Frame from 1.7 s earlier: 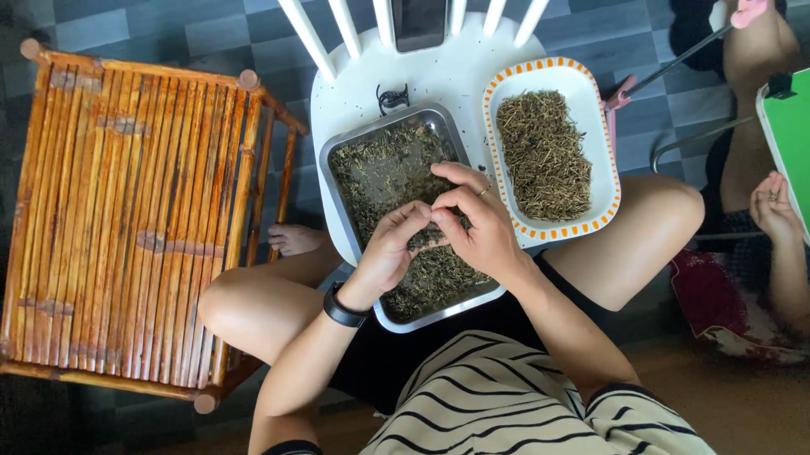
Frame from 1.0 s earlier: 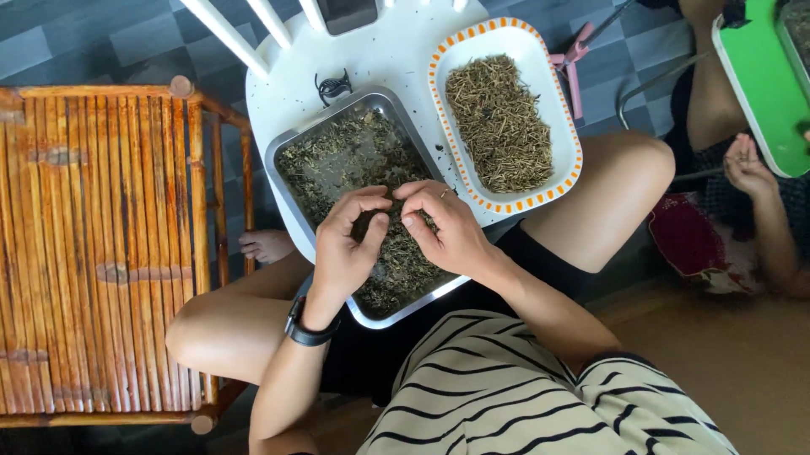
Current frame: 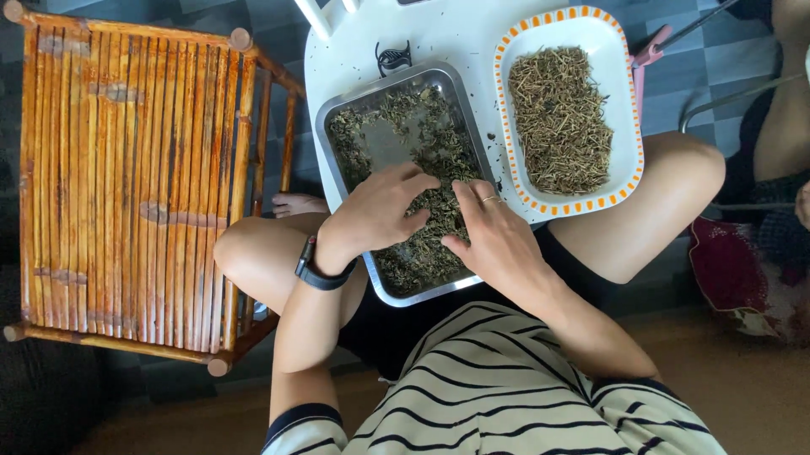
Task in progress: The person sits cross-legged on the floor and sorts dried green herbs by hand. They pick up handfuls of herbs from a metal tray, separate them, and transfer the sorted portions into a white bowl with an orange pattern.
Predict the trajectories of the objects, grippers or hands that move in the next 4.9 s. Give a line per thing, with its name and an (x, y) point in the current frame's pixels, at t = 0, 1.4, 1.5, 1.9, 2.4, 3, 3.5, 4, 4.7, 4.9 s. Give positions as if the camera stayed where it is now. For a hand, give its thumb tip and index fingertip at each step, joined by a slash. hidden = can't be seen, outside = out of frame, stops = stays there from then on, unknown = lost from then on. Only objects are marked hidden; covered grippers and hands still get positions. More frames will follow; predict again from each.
pile of dried green herbs: (418, 198) (410, 228) (410, 226) (409, 215) (411, 212) (416, 203) (415, 204) (417, 207) (423, 199) (425, 200)
left hand: (428, 212)/(438, 184) (379, 171)/(403, 141) (378, 169)/(401, 141) (379, 153)/(395, 130) (366, 161)/(393, 122) (416, 218)/(424, 192) (383, 161)/(406, 152) (418, 225)/(443, 183) (407, 187)/(421, 184) (410, 180)/(418, 177)
right hand: (449, 240)/(457, 187) (456, 190)/(435, 168) (464, 189)/(438, 171) (447, 237)/(430, 219) (416, 249)/(417, 188) (427, 251)/(421, 236) (442, 250)/(430, 250) (441, 253)/(435, 255) (478, 247)/(471, 249) (473, 251)/(468, 247)

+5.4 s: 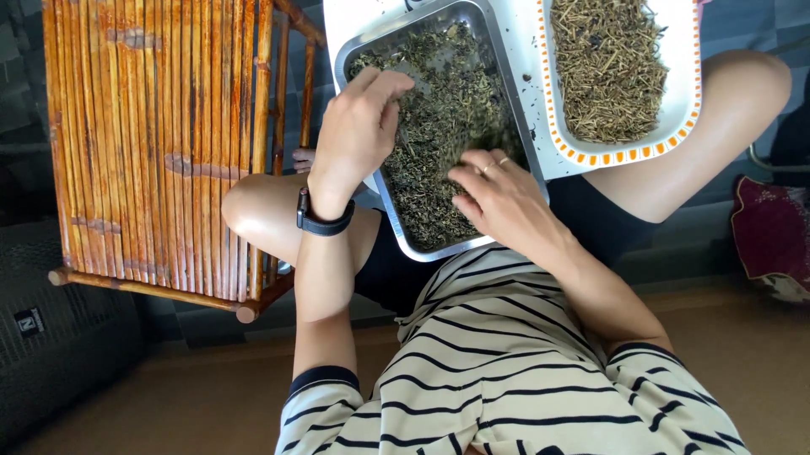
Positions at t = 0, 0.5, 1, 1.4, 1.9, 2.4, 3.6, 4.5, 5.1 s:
pile of dried green herbs: (442, 136) (447, 136) (443, 145) (447, 140) (445, 144) (446, 147) (449, 168) (451, 189) (462, 216)
left hand: (386, 100)/(408, 84) (356, 68)/(366, 48) (421, 158)/(428, 90) (427, 132)/(434, 104) (419, 94)/(399, 33) (400, 77)/(395, 40) (412, 139)/(428, 117) (416, 113)/(398, 74) (435, 157)/(414, 131)
right hand: (454, 198)/(452, 175) (441, 176)/(420, 161) (452, 148)/(455, 90) (445, 138)/(440, 114) (441, 91)/(416, 24) (446, 57)/(412, 32) (465, 120)/(451, 116) (424, 125)/(425, 86) (458, 178)/(464, 139)

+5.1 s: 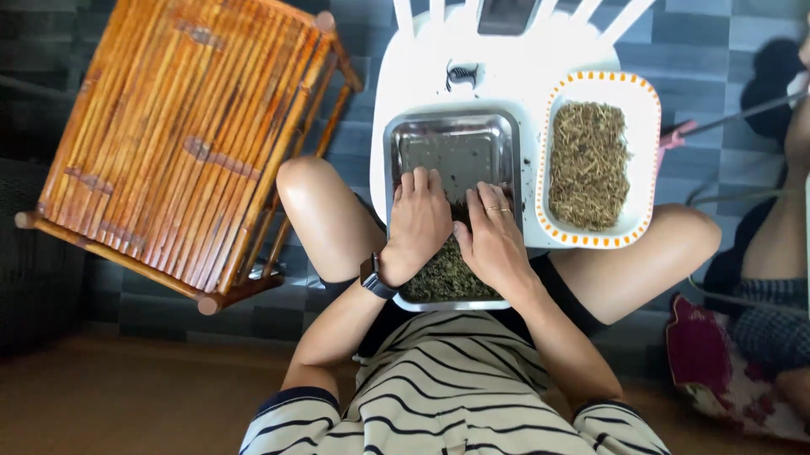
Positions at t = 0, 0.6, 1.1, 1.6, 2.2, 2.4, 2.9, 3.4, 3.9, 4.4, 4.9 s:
pile of dried green herbs: (452, 257) (468, 252) (463, 250) (461, 243) (458, 242) (461, 235) (458, 233) (457, 232) (457, 228) stops
left hand: (442, 202)/(429, 176) (459, 285)/(463, 211) (456, 232)/(464, 207) (435, 211)/(450, 188) (441, 238)/(453, 200) (443, 218)/(454, 197) (430, 199)/(454, 181) (454, 239)/(459, 191) (439, 243)/(458, 226) (469, 247)/(478, 225) (453, 203)/(470, 197)
right hand: (458, 223)/(470, 193) (488, 253)/(500, 202) (488, 278)/(502, 238) (501, 257)/(505, 227) (466, 241)/(469, 199) (474, 219)/(470, 198) (487, 194)/(472, 176) (480, 221)/(469, 191) (495, 263)/(481, 251) (498, 276)/(484, 273) (520, 276)/(512, 274)

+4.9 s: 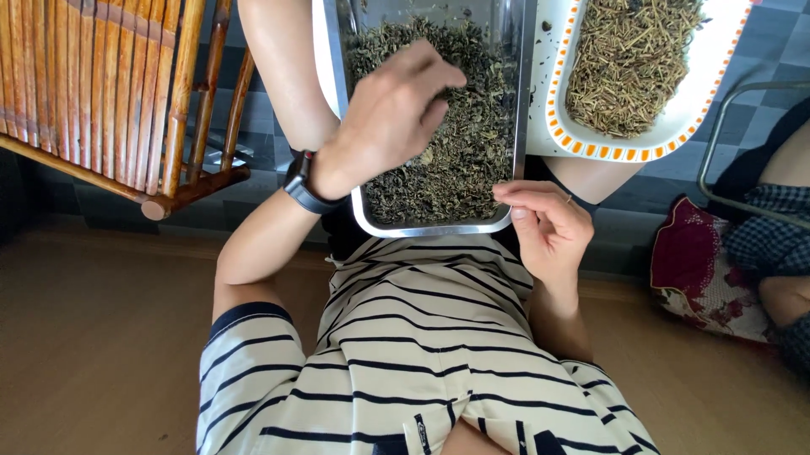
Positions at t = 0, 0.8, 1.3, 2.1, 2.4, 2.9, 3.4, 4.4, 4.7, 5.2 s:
rectangular metal tray: (432, 99) (432, 99) (432, 99) (435, 65) (431, 66) (429, 65) (469, 226) (475, 221) (477, 215) (448, 176)
pile of dried green herbs: (434, 124) (436, 123) (437, 121) (435, 91) (435, 90) (435, 88) (474, 228) (493, 225) (502, 218) (459, 188)
left hand: (434, 92)/(458, 84) (462, 184)/(444, 100) (486, 159)/(455, 54) (493, 131)/(472, 24) (486, 139)/(466, 28) (471, 106)/(473, 27) (449, 94)/(461, 20) (474, 179)/(529, 170) (452, 237)/(510, 231) (373, 197)/(369, 114)
right hand: (515, 203)/(505, 200) (551, 209)/(545, 196) (515, 199)/(498, 163) (510, 172)/(494, 142) (516, 174)/(479, 153) (461, 185)/(473, 154) (579, 195)/(570, 191) (555, 168)/(552, 135) (559, 164)/(554, 135) (558, 186)/(548, 202)

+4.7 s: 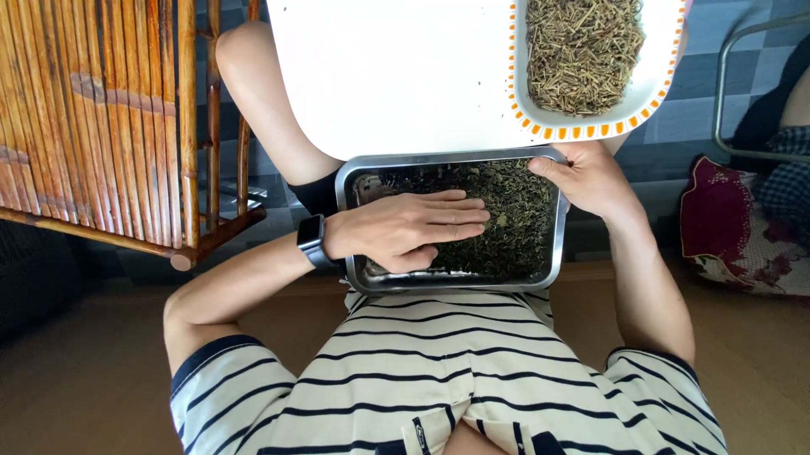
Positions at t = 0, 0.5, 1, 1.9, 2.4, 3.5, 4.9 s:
rectangular metal tray: (453, 221) (422, 188) (402, 81) stops
pile of dried green herbs: (466, 221) (429, 198) (396, 97) (394, 98) (403, 98) (395, 92) (399, 88)
left hand: (435, 246)/(488, 230) (335, 224)/(320, 152) (438, 212)/(425, 140) (383, 80)/(403, 63) (399, 162)/(411, 124) (366, 145)/(382, 133) (408, 129)/(404, 121)
right hand: (530, 156)/(521, 130) (538, 177)/(532, 194) (490, 195)/(493, 169) (482, 165)/(460, 150) (490, 173)/(489, 165) (442, 151)/(432, 147) (429, 156)/(426, 145)

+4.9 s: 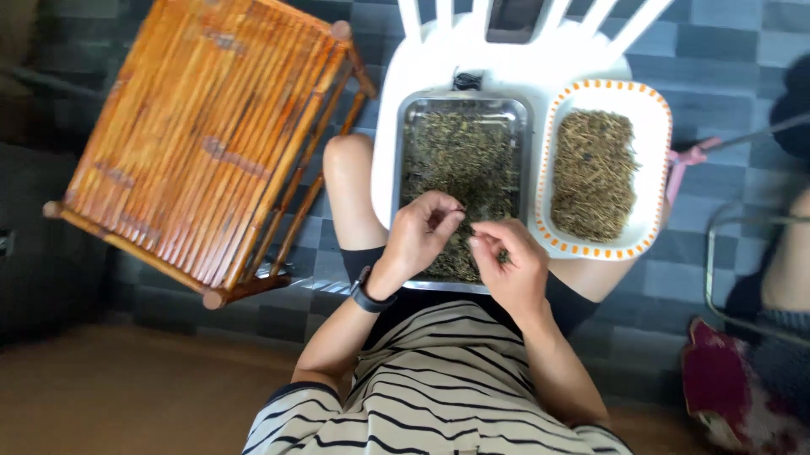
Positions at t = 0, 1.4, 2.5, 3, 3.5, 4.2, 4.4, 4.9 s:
left hand: (462, 215)/(460, 209) (466, 223)/(468, 226) (452, 238)/(452, 219) (431, 209)/(448, 185) (447, 214)/(453, 212) (445, 213)/(441, 222) (447, 214)/(449, 218) (455, 221)/(455, 225)
right hand: (476, 234)/(476, 226) (472, 232)/(471, 228) (482, 245)/(480, 246) (506, 259)/(502, 257) (501, 271)/(498, 269) (497, 274)/(496, 269) (497, 274)/(496, 269) (477, 237)/(473, 235)

